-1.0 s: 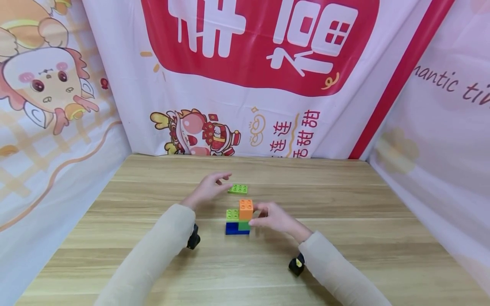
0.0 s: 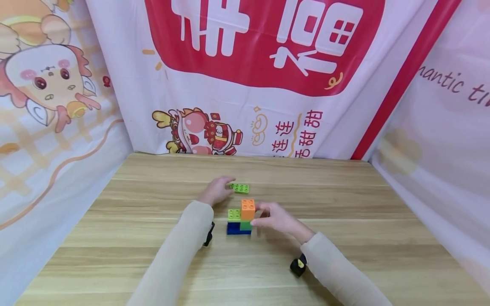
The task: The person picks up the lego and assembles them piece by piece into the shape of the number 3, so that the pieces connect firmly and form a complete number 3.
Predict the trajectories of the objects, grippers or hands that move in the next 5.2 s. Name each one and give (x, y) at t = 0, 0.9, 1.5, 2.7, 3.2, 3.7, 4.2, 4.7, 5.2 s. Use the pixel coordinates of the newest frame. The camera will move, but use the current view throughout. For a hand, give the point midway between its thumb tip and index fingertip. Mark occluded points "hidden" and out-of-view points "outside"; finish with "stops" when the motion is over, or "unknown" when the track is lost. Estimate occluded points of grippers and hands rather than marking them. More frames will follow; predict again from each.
lime green flat lego plate: (240, 188) (239, 189) (235, 190) (232, 193) (233, 192) (235, 193) (237, 194) (241, 198) (242, 200)
left hand: (232, 184) (230, 190) (227, 190) (223, 194) (224, 193) (226, 193) (228, 196) (233, 201) (234, 203)

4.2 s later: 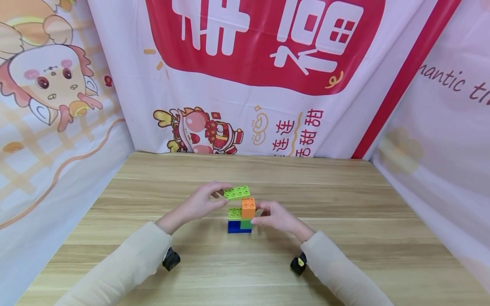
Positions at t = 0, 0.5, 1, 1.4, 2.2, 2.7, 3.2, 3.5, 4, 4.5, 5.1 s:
lime green flat lego plate: (237, 192) (241, 196) (242, 198) stops
left hand: (228, 194) (233, 199) (234, 201) (237, 203) (239, 205) (241, 206) (241, 207) (241, 207) (241, 206) (241, 206) (239, 200)

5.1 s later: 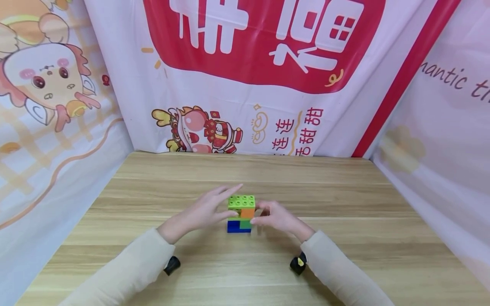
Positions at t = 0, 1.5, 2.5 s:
lime green flat lego plate: (242, 201) (242, 201) (239, 183)
blue, green and orange lego stack: (242, 218) (242, 218) (242, 207)
left hand: (238, 200) (228, 215) (227, 202)
right hand: (245, 216) (244, 215) (243, 201)

